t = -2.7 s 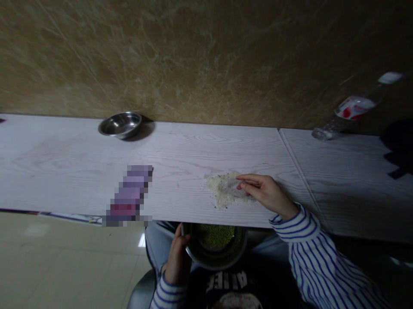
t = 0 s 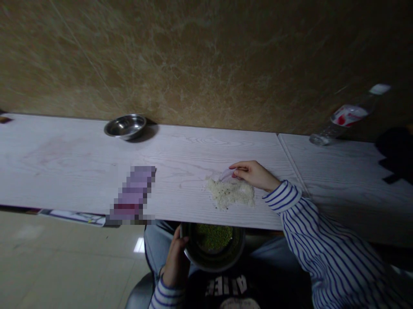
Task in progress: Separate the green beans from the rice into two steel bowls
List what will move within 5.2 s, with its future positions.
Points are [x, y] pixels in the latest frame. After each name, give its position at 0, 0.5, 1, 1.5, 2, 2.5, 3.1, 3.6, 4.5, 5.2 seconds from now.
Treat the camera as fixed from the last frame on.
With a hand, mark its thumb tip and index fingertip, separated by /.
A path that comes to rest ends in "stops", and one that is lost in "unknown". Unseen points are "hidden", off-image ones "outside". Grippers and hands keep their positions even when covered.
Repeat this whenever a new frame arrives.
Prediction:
clear plastic protractor: [228, 176] [224, 186] [229, 193] [242, 195] [241, 202] [233, 220] [235, 199] [240, 203] [242, 211] [248, 211]
steel bowl with green beans: [213, 243] [216, 245] [220, 245] stops
left hand: [187, 234]/[189, 221] [190, 236]/[192, 223] [193, 237]/[195, 224] [195, 238]/[196, 223] [196, 239]/[197, 224] [197, 238]/[199, 224] [198, 238]/[198, 224] [199, 238]/[200, 225] stops
right hand: [233, 173]/[227, 171] [230, 183]/[222, 181] [239, 190]/[229, 187] [254, 194]/[247, 188] [252, 202]/[244, 195] [246, 216]/[236, 213] [247, 199]/[238, 194] [254, 203]/[244, 197] [256, 211]/[246, 206] [261, 211]/[253, 204]

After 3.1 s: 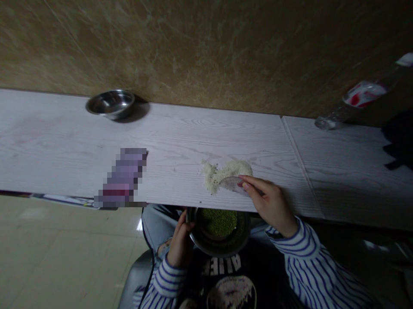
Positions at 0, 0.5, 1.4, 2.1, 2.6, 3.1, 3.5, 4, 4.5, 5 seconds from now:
clear plastic protractor: [232, 184] [238, 187] [240, 195] [246, 195] [240, 199] [241, 192] [239, 197] [232, 197] [235, 191] [235, 192]
right hand: [245, 183]/[236, 178] [253, 187]/[242, 181] [254, 195]/[244, 190] [260, 195]/[251, 188] [254, 201]/[245, 194] [254, 194]/[245, 187] [254, 197]/[244, 192] [247, 196]/[237, 190] [247, 190]/[239, 185] [247, 192]/[239, 186]

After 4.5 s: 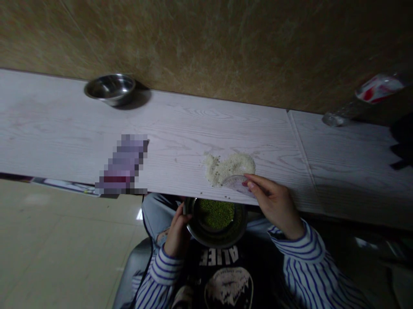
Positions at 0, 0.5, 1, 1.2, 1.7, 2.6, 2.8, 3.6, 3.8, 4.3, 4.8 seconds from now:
clear plastic protractor: [236, 183] [236, 184] [235, 186] [231, 190] [233, 186] [229, 185] [235, 181] [231, 180] [233, 179] [232, 183] [232, 184]
right hand: [249, 183]/[241, 177] [249, 185]/[241, 179] [247, 186]/[238, 180] [245, 188]/[235, 182] [246, 184]/[238, 178] [240, 183]/[231, 178] [244, 181]/[237, 175] [242, 179]/[234, 173] [244, 178]/[237, 172] [243, 180]/[235, 174] [243, 181]/[234, 176]

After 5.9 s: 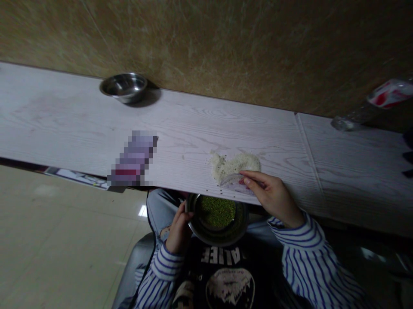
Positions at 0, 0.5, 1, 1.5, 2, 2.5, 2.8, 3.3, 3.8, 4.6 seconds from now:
clear plastic protractor: [234, 181] [234, 178] [222, 181] [226, 181] [245, 180] [243, 184] [246, 186] [227, 181] [240, 169] [233, 167]
right hand: [245, 179]/[237, 173] [244, 177]/[236, 171] [232, 178]/[222, 175] [238, 177]/[227, 175] [259, 178]/[249, 174] [257, 181]/[247, 178] [258, 183]/[248, 179] [240, 178]/[230, 174] [251, 167]/[244, 161] [243, 163]/[234, 159]

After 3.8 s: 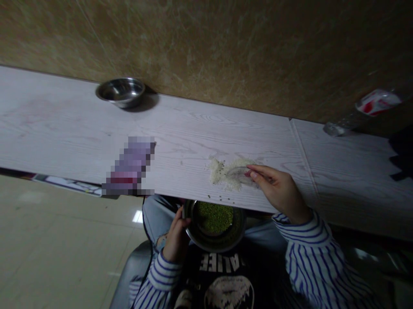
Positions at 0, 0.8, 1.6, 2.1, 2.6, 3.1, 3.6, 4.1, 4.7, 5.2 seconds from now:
clear plastic protractor: [239, 174] [232, 172] [231, 180] [226, 181] [228, 184] [228, 182] [227, 185] [224, 184] stops
right hand: [250, 173]/[242, 167] [241, 169]/[232, 165] [241, 176]/[234, 172] [236, 177]/[228, 173] [238, 180]/[229, 177] [236, 178]/[228, 174] [235, 180]/[227, 177] [233, 180]/[224, 176] [230, 180]/[222, 177] [233, 178]/[224, 174]

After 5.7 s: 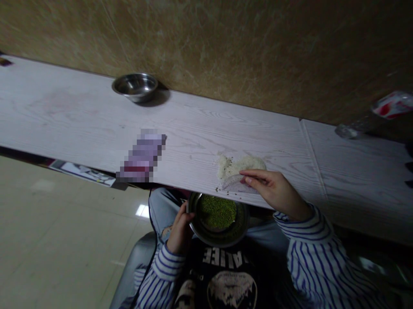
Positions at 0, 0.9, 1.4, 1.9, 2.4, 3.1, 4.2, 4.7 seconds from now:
clear plastic protractor: [235, 182] [232, 176] [227, 179] [229, 173] [234, 172] [231, 177] [262, 196] [245, 195]
right hand: [244, 177]/[235, 174] [240, 173]/[232, 169] [236, 175]/[226, 172] [238, 170]/[229, 168] [243, 168]/[234, 165] [240, 173]/[230, 170] [275, 203]/[270, 195] [254, 204]/[250, 195]

